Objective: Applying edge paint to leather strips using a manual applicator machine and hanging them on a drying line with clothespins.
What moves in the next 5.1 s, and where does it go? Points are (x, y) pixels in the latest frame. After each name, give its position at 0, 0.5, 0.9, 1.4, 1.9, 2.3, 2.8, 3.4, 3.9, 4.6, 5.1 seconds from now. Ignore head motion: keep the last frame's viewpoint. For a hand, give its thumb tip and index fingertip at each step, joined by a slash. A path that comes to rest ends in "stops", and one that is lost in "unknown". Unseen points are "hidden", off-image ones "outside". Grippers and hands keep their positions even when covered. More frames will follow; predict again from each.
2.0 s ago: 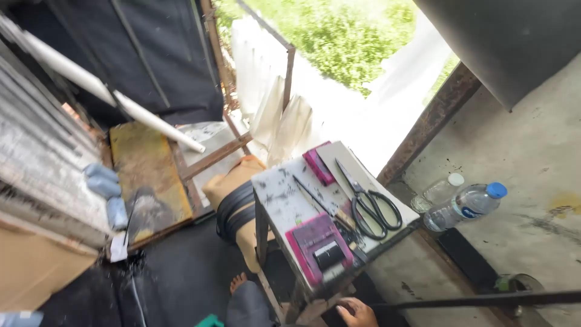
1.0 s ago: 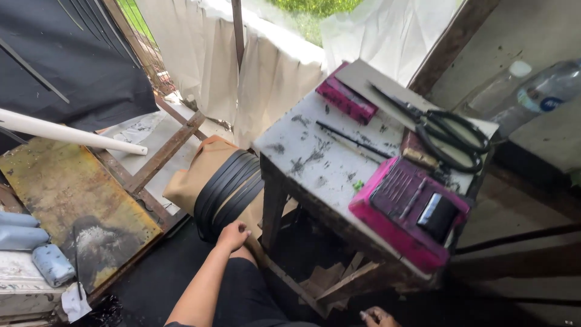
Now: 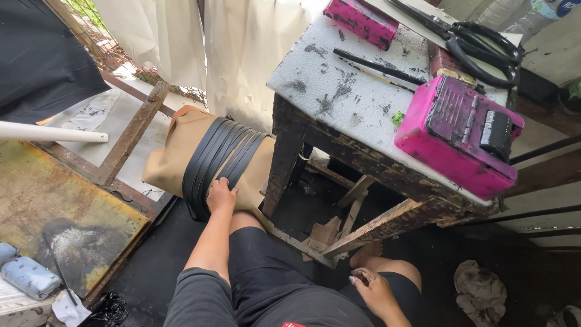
black leather strip: (241, 161) (238, 160) (240, 190) (280, 220) (342, 220) (354, 221) (348, 226) (402, 292) (392, 239) (372, 51) (367, 49)
left hand: (237, 189)/(228, 185) (222, 183)/(219, 183) (244, 196)/(237, 194) (229, 168)/(221, 160) (200, 154)/(192, 149) (206, 165)/(203, 162) (205, 175)/(205, 174) (274, 216)/(277, 214) (357, 244)/(361, 238) (329, 36)/(335, 30) (320, 29)/(323, 23)
right hand: (353, 278)/(352, 274) (343, 278)/(342, 274) (305, 264)/(299, 256) (339, 285)/(326, 256) (478, 283)/(470, 266) (487, 277)/(491, 254) (494, 273)/(494, 253) (467, 274)/(450, 270) (479, 259)/(485, 245) (512, 124)/(496, 112) (491, 119)/(478, 108)

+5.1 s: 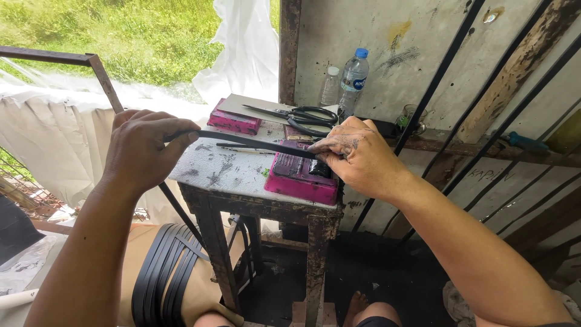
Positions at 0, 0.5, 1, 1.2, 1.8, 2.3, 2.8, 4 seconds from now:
black leather strip: (227, 137) (225, 144) (250, 151) (257, 153) (283, 157) (309, 163) (329, 167) (330, 159)
left hand: (195, 134)/(198, 130) (196, 141)/(197, 136) (215, 147)/(218, 140) (226, 151)/(228, 143) (250, 153)/(252, 145) (282, 161)/(284, 154) (310, 167)/(310, 160) (324, 160)/(325, 154)
right hand: (319, 155)/(309, 151) (320, 157)/(307, 154) (342, 160)/(336, 159) (355, 162)/(348, 162) (381, 168)/(376, 166) (412, 177)/(402, 175) (437, 182)/(429, 176) (341, 157)/(335, 169)

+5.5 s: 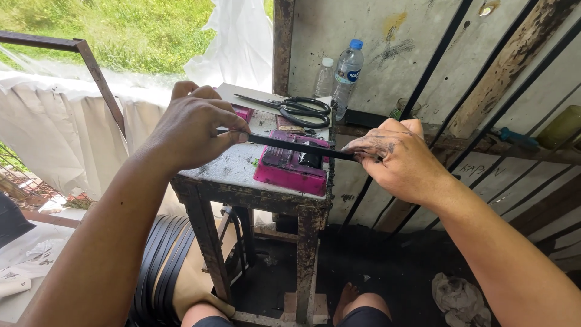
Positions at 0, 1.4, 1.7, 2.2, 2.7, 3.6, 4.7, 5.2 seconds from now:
black leather strip: (277, 143) (339, 153) (343, 151) (346, 157) (278, 138) (278, 143) (297, 138) (286, 135)
left hand: (247, 137)/(245, 130) (319, 145)/(315, 143) (325, 144)/(323, 141) (341, 149)/(340, 147) (241, 131)/(243, 129) (243, 135)/(242, 130) (262, 128)/(259, 122) (244, 122)/(242, 117)
right hand: (360, 155)/(346, 153) (415, 172)/(402, 168) (416, 173)/(396, 173) (359, 159)/(349, 155) (347, 155)/(338, 149) (347, 153)/(335, 149) (365, 155)/(353, 148) (343, 151)/(335, 146)

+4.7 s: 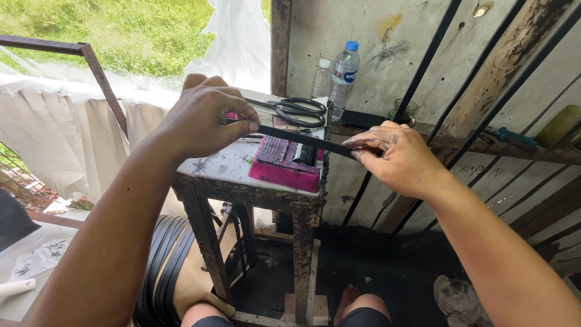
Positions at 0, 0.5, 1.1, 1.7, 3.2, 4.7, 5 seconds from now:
black leather strip: (290, 136) (279, 134) (276, 120) (272, 120) (289, 131) (272, 140) (269, 139)
left hand: (256, 127)/(253, 121) (239, 121)/(236, 116) (239, 113)/(233, 110) (235, 115)/(230, 112) (256, 124)/(251, 119) (226, 128)/(224, 121) (221, 130)/(219, 122)
right hand: (358, 153)/(346, 146) (336, 149)/(328, 144) (332, 142)/(325, 142) (318, 148)/(319, 137) (328, 179)/(338, 155) (332, 151)/(323, 150) (327, 149)/(317, 147)

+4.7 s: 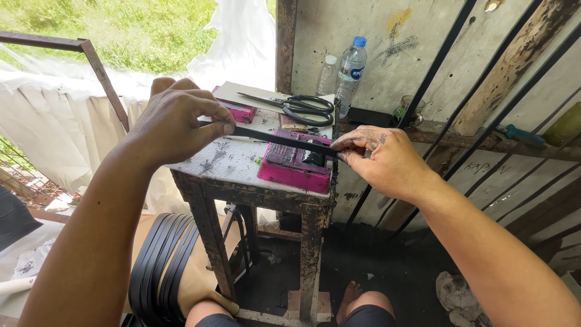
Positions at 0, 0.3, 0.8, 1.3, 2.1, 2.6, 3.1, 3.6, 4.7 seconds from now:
black leather strip: (280, 140) (276, 139) (293, 145) (326, 151) (362, 160) (373, 166) (339, 159) (287, 141) (319, 151)
left hand: (232, 128)/(230, 121) (226, 130)/(224, 122) (246, 137)/(246, 129) (284, 146)/(281, 140) (323, 149)/(318, 145) (339, 153)/(338, 148) (310, 157)/(318, 150) (229, 137)/(229, 127) (268, 145)/(266, 138)
right hand: (340, 152)/(331, 150) (336, 149)/(326, 148) (355, 154)/(345, 151) (396, 161)/(385, 158) (427, 175)/(417, 166) (400, 161)/(384, 158) (355, 158)/(345, 158) (343, 147)/(330, 147) (376, 156)/(364, 154)

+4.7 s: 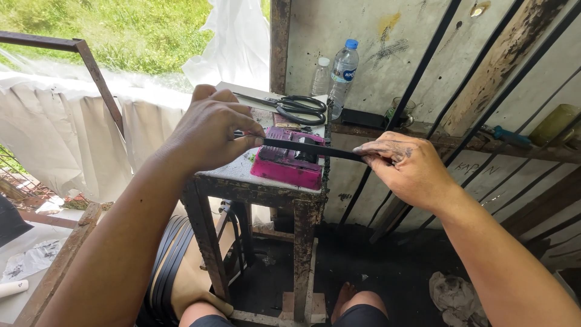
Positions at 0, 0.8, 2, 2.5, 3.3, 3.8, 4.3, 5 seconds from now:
black leather strip: (313, 149) (358, 160) (343, 157) (299, 143) (312, 150) (349, 155) (373, 159) (396, 165)
left hand: (263, 143)/(261, 136) (311, 151)/(308, 146) (306, 156)/(313, 150) (240, 134)/(238, 126) (249, 138)/(247, 133) (282, 148)/(282, 142) (310, 152)/(308, 145) (331, 141)/(329, 139)
right hand: (368, 154)/(356, 152) (411, 169)/(399, 166) (358, 158)/(348, 156) (339, 149)/(328, 147) (348, 150)/(333, 149) (383, 156)/(369, 152) (407, 162)/(392, 160) (395, 155)/(380, 159)

